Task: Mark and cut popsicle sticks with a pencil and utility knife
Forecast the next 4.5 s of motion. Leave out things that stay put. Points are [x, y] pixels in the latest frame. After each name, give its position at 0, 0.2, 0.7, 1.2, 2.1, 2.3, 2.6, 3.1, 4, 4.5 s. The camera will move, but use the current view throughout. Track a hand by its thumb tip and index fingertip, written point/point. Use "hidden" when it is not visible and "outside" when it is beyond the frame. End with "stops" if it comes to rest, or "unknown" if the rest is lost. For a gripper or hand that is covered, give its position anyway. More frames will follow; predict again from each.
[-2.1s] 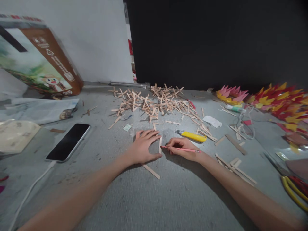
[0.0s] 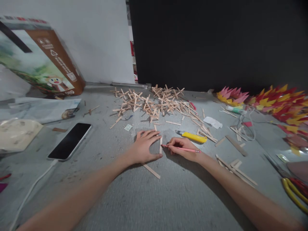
pink pencil: [181, 149] [181, 149] [181, 149] [181, 149] [181, 150] [181, 150] [182, 149] [186, 144] [181, 151] [180, 151]
right hand: [169, 148]/[171, 151] [169, 150]/[171, 152] [169, 149]/[172, 152] [169, 148]/[171, 151] [169, 150]/[172, 152] [169, 150]/[171, 152] [169, 150]/[171, 152] [174, 140]/[173, 142] [169, 148]/[168, 151] [169, 148]/[167, 151]

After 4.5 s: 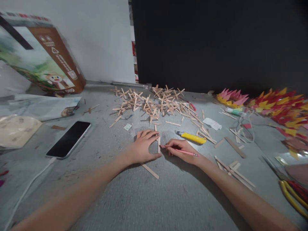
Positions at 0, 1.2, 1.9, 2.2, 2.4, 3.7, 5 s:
pink pencil: [180, 151] [184, 154] [172, 151] stops
yellow utility knife: [191, 137] [191, 137] [194, 138] [185, 155] [176, 164] [174, 168] [171, 163]
wooden popsicle stick: [159, 145] [160, 148] [159, 158] stops
left hand: [161, 156]/[163, 138] [162, 159]/[163, 140] [159, 146]/[158, 146] [159, 146]/[161, 139] [158, 146]/[162, 137] [158, 147]/[161, 139] [144, 135]/[152, 130]
right hand: [168, 149]/[167, 151] [176, 144]/[170, 142] [196, 141]/[194, 139] [186, 156]/[184, 156] [179, 163]/[169, 154] [178, 168]/[168, 158] [177, 159]/[171, 160]

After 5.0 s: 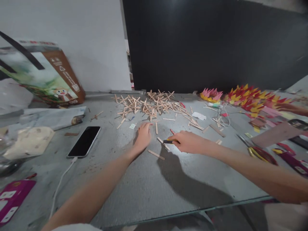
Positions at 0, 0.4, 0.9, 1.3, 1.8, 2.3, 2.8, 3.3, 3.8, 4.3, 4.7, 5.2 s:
wooden popsicle stick: [163, 144] [162, 131] [161, 133] [161, 134] stops
left hand: [148, 130]/[153, 126] [156, 136]/[160, 129] [164, 139]/[163, 131] [164, 141]/[164, 133] stops
right hand: [176, 141]/[172, 143] [176, 142]/[171, 134] [174, 146]/[168, 138] [174, 145]/[168, 139] stops

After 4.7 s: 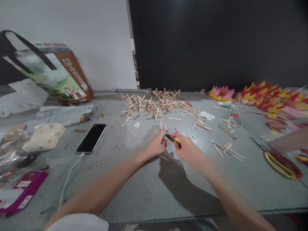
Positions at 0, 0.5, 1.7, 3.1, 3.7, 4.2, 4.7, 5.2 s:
yellow utility knife: [175, 139] [175, 140] [174, 143] [172, 143] [195, 145] [195, 140] [181, 144] [181, 144]
wooden popsicle stick: [165, 136] [165, 135] [165, 135] [166, 137] [166, 131] [170, 145] stops
left hand: [166, 143]/[169, 133] [166, 142]/[169, 133] [166, 142]/[169, 132] [169, 142]/[173, 135] [171, 135]/[166, 129] [168, 143]/[166, 145] stops
right hand: [177, 145]/[170, 139] [178, 145]/[170, 139] [175, 146]/[169, 139] [177, 152]/[173, 139] [198, 150]/[193, 139] [197, 143]/[189, 132] [183, 145]/[174, 142] [183, 145]/[174, 142]

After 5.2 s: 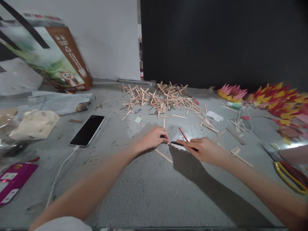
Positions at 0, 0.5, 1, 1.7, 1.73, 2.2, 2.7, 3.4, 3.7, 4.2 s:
yellow utility knife: [185, 146] [185, 146] [177, 144] [172, 144] [172, 144] [181, 133] [179, 141] [179, 137] [177, 140] [175, 139]
wooden popsicle stick: [173, 146] [173, 146] [168, 144] [168, 145] [168, 145] [168, 127] [165, 129] stops
left hand: [169, 141]/[168, 144] [169, 141]/[168, 144] [168, 134]/[168, 135] [164, 128]/[166, 130] [164, 128]/[166, 130] [153, 125]/[156, 119] [168, 136]/[169, 127] [166, 137]/[170, 129] stops
right hand: [187, 147]/[177, 142] [188, 147]/[177, 142] [187, 145]/[174, 143] [183, 145]/[178, 147] [183, 145]/[178, 147] [181, 137]/[176, 128] [178, 144]/[173, 136] [180, 142]/[172, 136] stops

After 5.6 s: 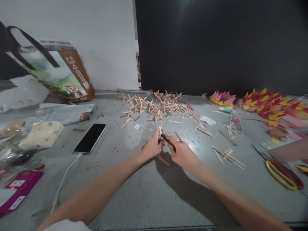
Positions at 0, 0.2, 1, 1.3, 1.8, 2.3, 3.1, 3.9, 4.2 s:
yellow utility knife: [169, 142] [172, 141] [172, 142] [184, 141] [181, 142] [178, 143] [193, 142] [181, 144] [181, 144]
wooden popsicle stick: [160, 135] [161, 135] [162, 133] [156, 126] [160, 128] [162, 130] [169, 142] stops
left hand: [163, 141]/[165, 132] [164, 140]/[166, 131] [165, 134]/[164, 127] [160, 126]/[154, 116] [167, 132]/[160, 123] [167, 134]/[162, 133] [170, 148]/[172, 141] stops
right hand: [171, 146]/[165, 139] [173, 145]/[166, 138] [175, 148]/[169, 136] [182, 145]/[179, 133] [179, 146]/[176, 134] [177, 146]/[173, 136] [193, 143]/[186, 136] [182, 145]/[174, 141] [182, 145]/[174, 141]

